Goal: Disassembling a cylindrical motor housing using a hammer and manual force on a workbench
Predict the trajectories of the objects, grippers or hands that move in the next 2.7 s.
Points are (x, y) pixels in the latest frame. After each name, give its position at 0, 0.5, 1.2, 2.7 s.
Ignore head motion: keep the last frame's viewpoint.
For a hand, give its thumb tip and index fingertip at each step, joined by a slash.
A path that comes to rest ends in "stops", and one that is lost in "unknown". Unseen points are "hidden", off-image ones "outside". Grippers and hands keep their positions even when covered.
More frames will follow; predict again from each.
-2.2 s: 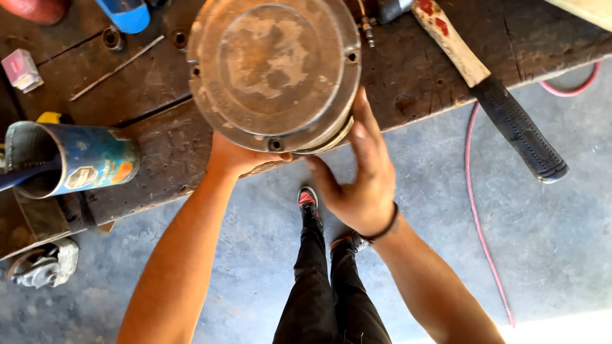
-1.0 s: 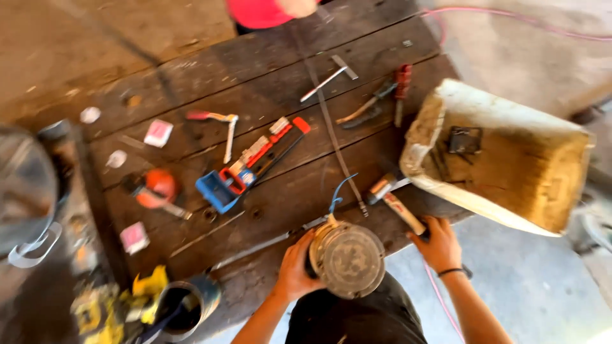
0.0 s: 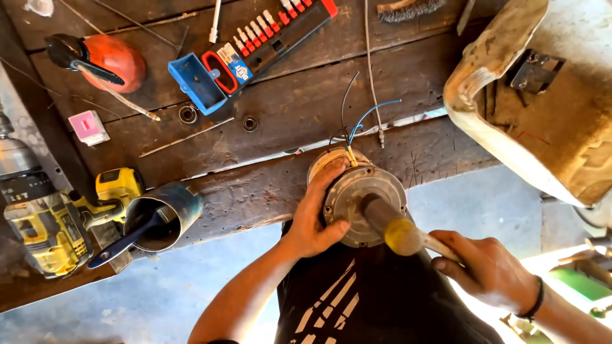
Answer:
cylindrical motor housing with wires: (360, 199) (358, 201) (359, 202) (375, 198)
soft-faced mallet with black grip: (445, 250) (444, 259) (464, 288) (414, 140)
left hand: (347, 222)/(343, 167) (348, 226)/(341, 170) (347, 225)/(340, 170) (352, 238)/(360, 196)
right hand: (436, 265)/(430, 238) (439, 269)/(434, 257) (460, 295)/(446, 269) (430, 163)/(438, 152)

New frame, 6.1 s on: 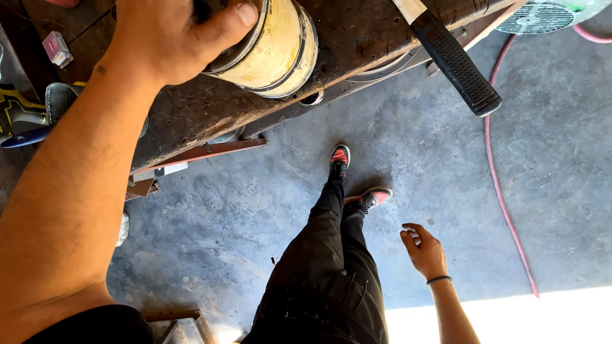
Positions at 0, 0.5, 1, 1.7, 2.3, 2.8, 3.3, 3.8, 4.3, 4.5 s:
soft-faced mallet with black grip: (423, 21) (423, 21) (423, 21) (423, 21) (418, 14) (467, 21) (356, 97) (377, 97) (387, 109) (354, 93)
right hand: (405, 234)/(402, 229) (399, 231)/(398, 226) (395, 229)/(395, 221) (384, 126)/(389, 109) (377, 6)/outside outside (291, 64)/(307, 53) (307, 73)/(322, 61) (292, 84)/(318, 54) (308, 75)/(330, 76)

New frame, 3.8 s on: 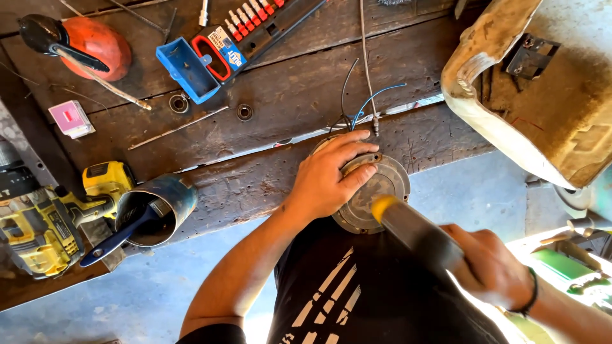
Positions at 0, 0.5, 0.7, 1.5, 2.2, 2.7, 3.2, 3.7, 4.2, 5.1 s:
cylindrical motor housing with wires: (369, 191) (369, 191) (371, 191) (374, 191) (379, 189) (381, 193) (388, 198) (385, 198) (384, 201) (376, 190)
soft-faced mallet with black grip: (445, 248) (466, 272) (421, 233) (456, 274) (421, 242) (425, 237) (429, 150) (436, 137) stops
left hand: (372, 167)/(377, 149) (371, 167)/(376, 150) (367, 160)/(378, 150) (361, 151)/(379, 146) (366, 152)/(384, 146) (371, 153)/(389, 148) (368, 181)/(363, 165) (378, 200)/(343, 175) (378, 216)/(364, 192) (351, 224)/(353, 159)
right hand: (442, 261)/(433, 240) (448, 277)/(440, 245) (421, 242)/(424, 236) (437, 267)/(434, 246) (433, 259)/(427, 246) (434, 245)/(422, 230) (428, 157)/(432, 140) (426, 204)/(398, 147) (408, 201)/(388, 142) (417, 184)/(392, 140)

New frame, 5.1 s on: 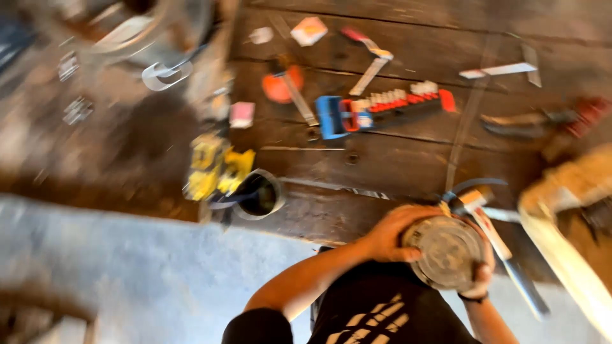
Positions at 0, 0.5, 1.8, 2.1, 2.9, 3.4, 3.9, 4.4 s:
cylindrical motor housing with wires: (444, 250) (449, 252) (448, 245) (457, 244) (472, 254) (465, 255) stops
long thin dark bolt: hidden hidden hidden hidden (579, 310) (523, 293) (514, 285) (518, 289)
left hand: (421, 260)/(438, 213) (430, 245)/(447, 215) (439, 228)/(423, 212) (443, 229)/(431, 213) (469, 243)/(473, 222) (468, 247)/(474, 228) stops
right hand: (479, 265)/(464, 224) (498, 290)/(483, 253) (579, 240)/(579, 230) (585, 253)/(574, 237) outside/(606, 334) (550, 317)/(538, 309) (535, 301)/(526, 294) (534, 312)/(521, 304)

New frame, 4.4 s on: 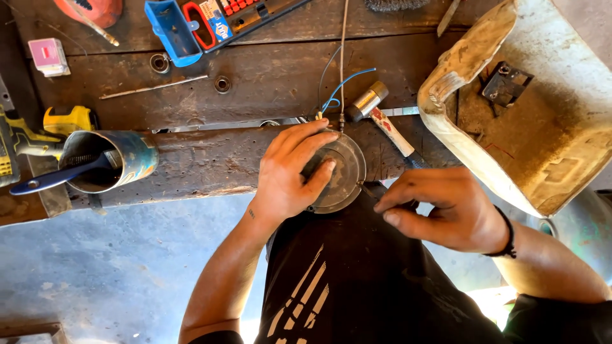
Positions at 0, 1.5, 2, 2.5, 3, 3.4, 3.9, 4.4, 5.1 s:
cylindrical motor housing with wires: (331, 172) (343, 156) (343, 167) (337, 171) (328, 169) (328, 164) (322, 161) (321, 154) (320, 133)
long thin dark bolt: (374, 196) hidden hidden (368, 186) (364, 184) (362, 184) (360, 183) (362, 171) hidden
left hand: (329, 159)/(333, 135) (369, 188)/(372, 180) (349, 169)/(362, 169) (342, 158)/(348, 146) (332, 153)/(334, 134) (330, 153)/(335, 133) (315, 139)/(322, 127) (305, 144)/(313, 122) (303, 127)/(316, 116)
right hand: (388, 219)/(379, 212) (381, 199)/(374, 194) (375, 202)/(373, 195) (371, 200)/(373, 194) (368, 201)/(370, 187) (365, 210)/(363, 197) (366, 209)/(363, 193) (371, 194)/(366, 185) (367, 192)/(365, 180)

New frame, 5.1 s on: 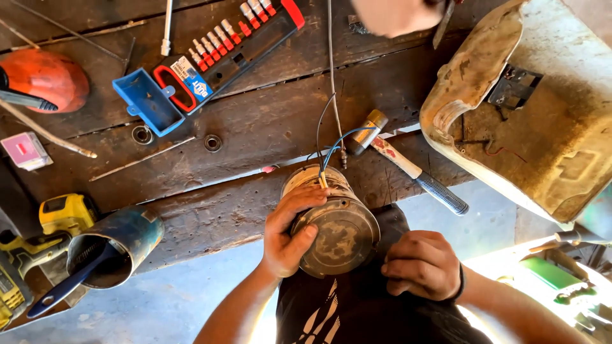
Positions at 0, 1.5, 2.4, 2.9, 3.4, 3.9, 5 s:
cylindrical motor housing with wires: (332, 226) (333, 218) (338, 231) (360, 232) (366, 229) (369, 230) (364, 225)
left hand: (313, 226)/(324, 203) (310, 214)/(321, 190) (384, 262)/(377, 236) (394, 251)/(391, 247) (402, 265)/(380, 244) (395, 258)/(381, 243) (372, 246)/(377, 241)
right hand: (391, 286)/(386, 267) (393, 273)/(380, 256) (401, 265)/(387, 248) (429, 278)/(413, 266) (419, 277)/(409, 280) (421, 272)/(412, 267) (402, 269)/(396, 250)

